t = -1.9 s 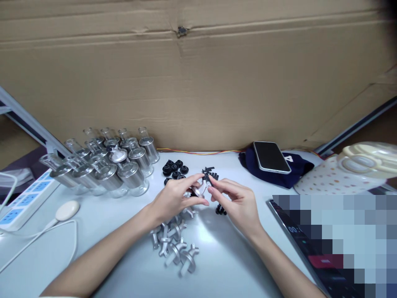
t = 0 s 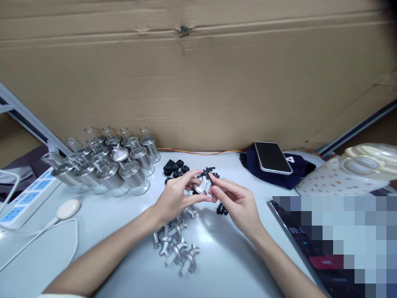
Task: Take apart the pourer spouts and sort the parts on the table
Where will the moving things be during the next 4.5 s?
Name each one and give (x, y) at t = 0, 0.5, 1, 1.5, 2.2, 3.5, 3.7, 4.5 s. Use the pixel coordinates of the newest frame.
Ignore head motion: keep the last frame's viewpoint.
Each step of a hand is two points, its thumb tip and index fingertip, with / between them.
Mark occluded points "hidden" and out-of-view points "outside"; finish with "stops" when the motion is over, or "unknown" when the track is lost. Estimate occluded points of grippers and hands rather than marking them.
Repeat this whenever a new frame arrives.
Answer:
silver pourer spout with black stopper: (202, 186) (200, 184) (201, 184) (206, 180) (206, 187) (232, 175) (237, 177) (251, 181)
glass bottle with steel sleeve: (110, 176) (110, 176) (110, 176) (110, 176) (110, 176) (124, 210) (130, 226) (222, 225)
left hand: (209, 199)/(203, 174) (208, 195)/(203, 172) (208, 194)/(202, 174) (204, 191)/(205, 163) (196, 184)/(208, 183) unknown
right hand: (212, 187)/(205, 175) (208, 196)/(202, 174) (205, 194)/(202, 180) (215, 187)/(212, 174) (206, 195)/(203, 178) (233, 180)/(235, 174) (240, 181)/(241, 176) (248, 213)/(260, 172)

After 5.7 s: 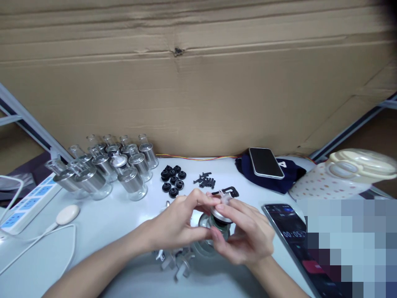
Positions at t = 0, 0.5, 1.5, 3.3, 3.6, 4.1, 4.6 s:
silver pourer spout with black stopper: (223, 209) (223, 211) (225, 215) (82, 149) (93, 165) stops
glass bottle with steel sleeve: (209, 232) (209, 235) (211, 237) (97, 187) (105, 189) (108, 184) (108, 184)
left hand: (217, 234)/(218, 210) (220, 240)/(212, 217) (223, 238)/(212, 226) (93, 168)/(57, 114) (99, 171)/(104, 164) (101, 165)/(100, 150) (184, 197)/(189, 185)
right hand: (214, 223)/(216, 205) (217, 230)/(213, 207) (224, 236)/(210, 219) (239, 207)/(248, 191) (237, 207)/(242, 194) (223, 204)/(221, 197) (192, 199)/(187, 195)

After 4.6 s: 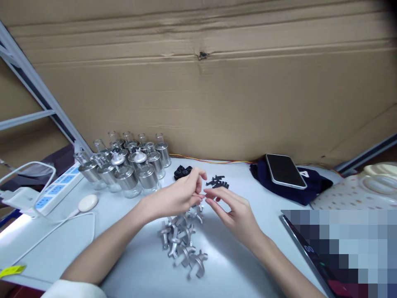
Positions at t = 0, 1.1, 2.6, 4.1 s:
silver pourer spout: hidden hidden (203, 205) (212, 205)
left hand: (201, 196)/(206, 185) (210, 200)/(208, 210) (191, 193)/(202, 193) (217, 200)/(215, 203)
right hand: (210, 199)/(205, 195) (213, 203)/(213, 205) (213, 208)/(210, 206) (224, 195)/(221, 198)

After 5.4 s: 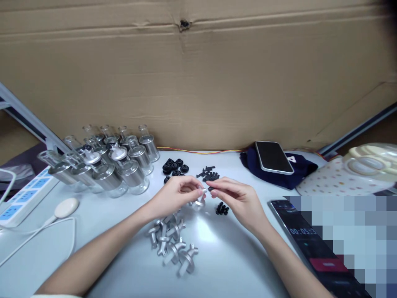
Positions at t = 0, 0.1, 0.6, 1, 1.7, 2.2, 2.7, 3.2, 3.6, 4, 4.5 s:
silver pourer spout: (200, 199) (201, 199) (201, 200) (206, 201) (214, 213) (214, 215) (212, 205) (202, 204) (209, 192) (217, 176) (214, 185)
black ribbed stopper: hidden hidden hidden hidden hidden hidden hidden hidden (169, 168) (188, 169) (204, 183)
small black spout cap: (210, 189) (210, 190) (211, 190) (215, 191) (218, 196) (219, 199) (211, 191) hidden hidden hidden hidden
left hand: (206, 193)/(206, 195) (207, 194)/(207, 196) (206, 192)/(207, 194) (207, 190)/(208, 192) (216, 201)/(213, 204) (214, 206)/(213, 204) (209, 195)/(208, 196) (201, 202)/(203, 180) (162, 167)/(174, 161) (183, 170)/(186, 165) (200, 184)/(201, 178)
right hand: (212, 190)/(205, 185) (210, 192)/(205, 186) (213, 189)/(204, 186) (214, 183)/(200, 199) (217, 194)/(206, 222) (218, 197)/(207, 224) (210, 189)/(202, 205) (201, 198)/(201, 201) (211, 182)/(215, 189) (223, 179)/(222, 179) (216, 188)/(218, 187)

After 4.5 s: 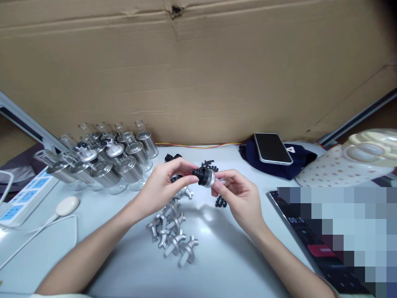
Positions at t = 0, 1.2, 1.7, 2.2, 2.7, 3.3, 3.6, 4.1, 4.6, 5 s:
silver pourer spout: (211, 177) (212, 178) (204, 179) (202, 182) (202, 186) (203, 185) (207, 184) (219, 183) (217, 177) (203, 180)
black ribbed stopper: (202, 175) (206, 179) (205, 183) (203, 186) (202, 191) (204, 192) (210, 191) (221, 190) (220, 186) (207, 190)
left hand: (197, 177)/(198, 172) (202, 181)/(200, 179) (205, 185)/(198, 177) (203, 194)/(198, 183) (199, 198)/(196, 187) (200, 198)/(201, 189) (180, 176)/(181, 173) (75, 155)/(72, 151) (78, 152)/(74, 152) (184, 173)/(186, 164)
right hand: (213, 180)/(215, 179) (210, 179)/(208, 174) (207, 185)/(204, 177) (203, 192)/(204, 183) (205, 199)/(205, 190) (204, 199)/(207, 187) (212, 185)/(211, 183) (224, 182)/(222, 189) (221, 177)/(223, 169) (206, 181)/(212, 173)

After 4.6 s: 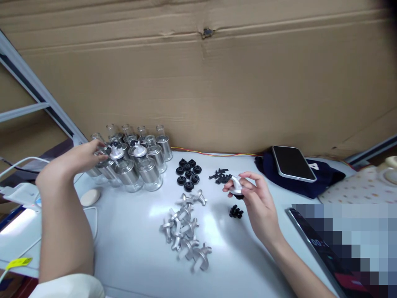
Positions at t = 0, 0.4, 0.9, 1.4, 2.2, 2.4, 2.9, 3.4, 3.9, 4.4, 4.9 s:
silver pourer spout: (236, 186) (221, 188) (220, 197) (223, 207) (228, 211) (231, 215) (226, 216) (226, 215) (226, 217) (223, 213) (223, 211)
black ribbed stopper: (239, 195) (225, 198) (221, 203) (223, 215) (226, 218) (229, 224) (224, 224) (223, 224) (223, 224) (222, 220) (222, 219)
small black spout cap: hidden hidden hidden hidden (224, 196) (227, 199) (226, 203) (224, 203) (227, 205) (222, 201) (222, 200)
thin black plastic lever: hidden hidden hidden (230, 181) (241, 181) (243, 183) (238, 190) (235, 199) (232, 200) (230, 199) (226, 201)
silver pourer spout: (202, 257) (202, 257) (202, 257) (202, 257) (202, 257) (202, 257) (204, 259) (237, 280) (238, 277) stops
silver pourer spout: (190, 248) (190, 248) (190, 248) (190, 248) (190, 248) (190, 248) (191, 252) (215, 284) stops
left hand: (107, 150)/(103, 149) (205, 178)/(207, 170) (222, 193)/(216, 190) (228, 205)/(226, 203) (232, 203)/(231, 206) (236, 204)/(232, 208) (238, 210)/(230, 214) (236, 211)/(227, 214) (236, 216)/(225, 205) (230, 207)/(218, 190) (231, 208)/(219, 193)
right hand: (240, 186)/(242, 179) (226, 188)/(231, 181) (248, 177)/(241, 175) (233, 184)/(231, 187) (246, 175)/(250, 185) (247, 174)/(249, 183) (236, 179)/(238, 187) (232, 194)/(234, 193) (231, 197)/(233, 197) (229, 198)/(229, 198) (226, 199)/(223, 200)

